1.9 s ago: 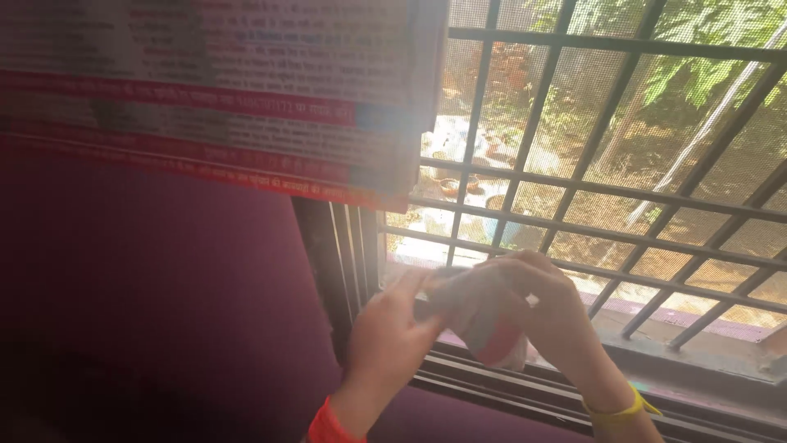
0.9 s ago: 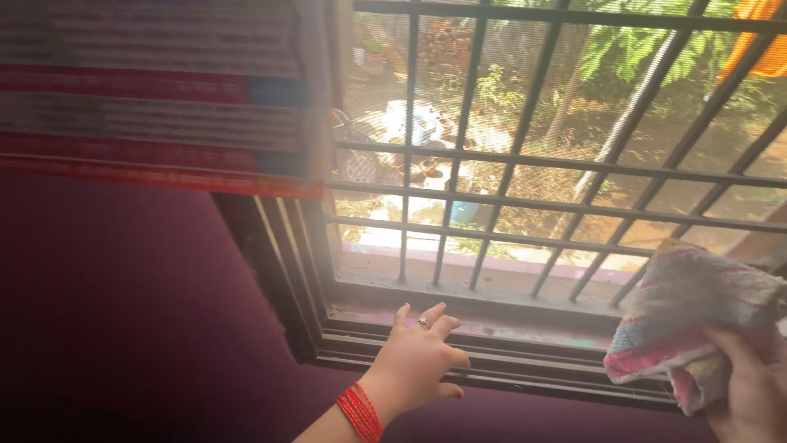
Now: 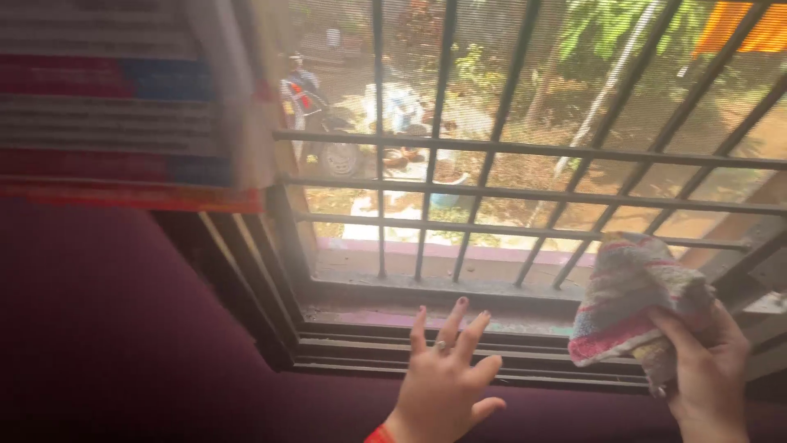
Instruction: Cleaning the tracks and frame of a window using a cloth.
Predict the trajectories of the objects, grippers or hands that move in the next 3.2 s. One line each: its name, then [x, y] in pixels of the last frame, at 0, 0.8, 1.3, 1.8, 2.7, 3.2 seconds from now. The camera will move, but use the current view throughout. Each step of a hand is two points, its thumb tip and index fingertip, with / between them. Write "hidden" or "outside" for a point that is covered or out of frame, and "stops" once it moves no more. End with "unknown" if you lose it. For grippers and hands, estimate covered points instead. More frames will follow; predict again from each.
multicolored striped cleaning cloth: [636, 305] [638, 310] [604, 304] [482, 316] stops
right hand: [658, 313]/[676, 297] [656, 319]/[670, 298] [634, 323]/[641, 299] [485, 329]/[484, 300] [488, 336]/[484, 307] [488, 336]/[485, 307]

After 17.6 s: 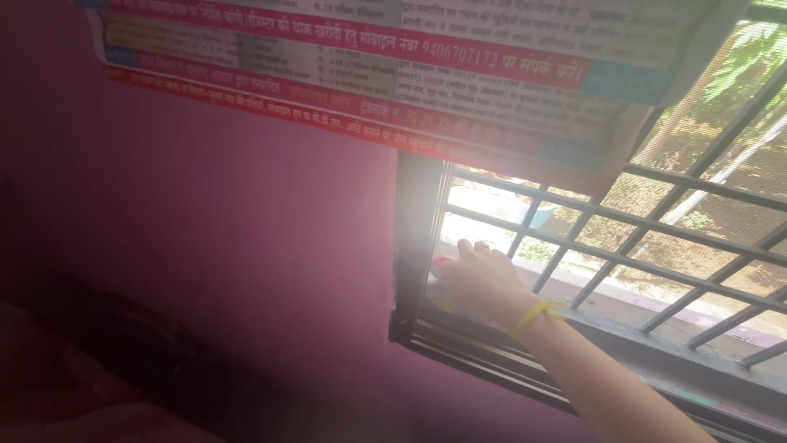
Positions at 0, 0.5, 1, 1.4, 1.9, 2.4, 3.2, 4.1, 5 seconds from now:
multicolored striped cleaning cloth: [448, 283] [464, 281] [532, 283] [628, 325] [611, 337] [601, 330] outside outside [783, 357]
right hand: [435, 296]/[442, 282] [463, 302]/[453, 301] [546, 295]/[545, 288] [628, 334]/[664, 319] [621, 362]/[621, 311] [624, 326]/[613, 327] outside outside [771, 359]/outside

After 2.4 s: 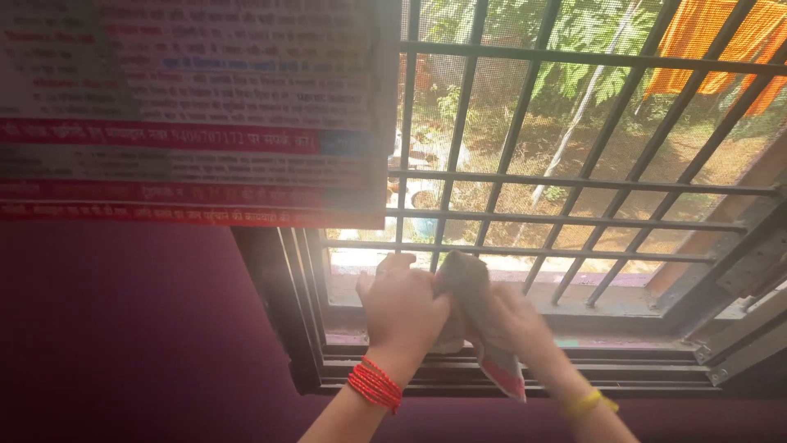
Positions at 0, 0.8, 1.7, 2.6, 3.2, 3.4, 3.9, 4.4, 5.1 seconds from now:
multicolored striped cleaning cloth: [470, 308] [636, 319] [643, 283] [617, 283] [626, 278] [621, 279] [579, 307] [601, 280] [565, 266]
left hand: [445, 295]/[436, 286] [427, 344]/[418, 321] [416, 407]/[404, 366] [443, 415]/[425, 376] [444, 419]/[428, 380] [443, 424]/[429, 386] [451, 427]/[435, 383] [435, 433]/[419, 391] [426, 441]/[411, 399]
right hand: [489, 298]/[484, 301] [639, 307]/[624, 300] [646, 294]/[653, 293] [611, 287]/[626, 270] [613, 289]/[634, 282] [609, 281]/[643, 271] [573, 311]/[601, 297] [598, 310]/[613, 308] [554, 286]/[587, 258]

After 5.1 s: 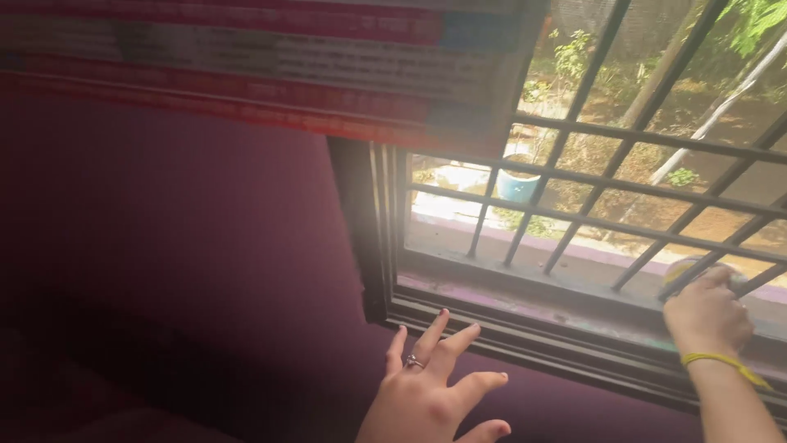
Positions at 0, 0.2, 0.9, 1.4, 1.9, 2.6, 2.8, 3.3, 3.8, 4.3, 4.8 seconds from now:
multicolored striped cleaning cloth: [698, 274] [688, 286] [662, 266] [654, 294] [640, 299] [617, 308] outside [598, 315] [507, 268] [528, 309] [411, 258]
left hand: [505, 433]/[492, 383] [495, 434]/[482, 386] [492, 437]/[481, 385] [488, 436]/[476, 386] outside/[485, 393] outside/[493, 389] [493, 440]/[488, 387] [457, 429]/[450, 380] [397, 410]/[390, 365] [383, 402]/[381, 359] [387, 411]/[381, 365]
right hand: [677, 294]/[735, 271] [686, 291]/[726, 278] [633, 284]/[671, 271] [653, 305]/[685, 284] unknown

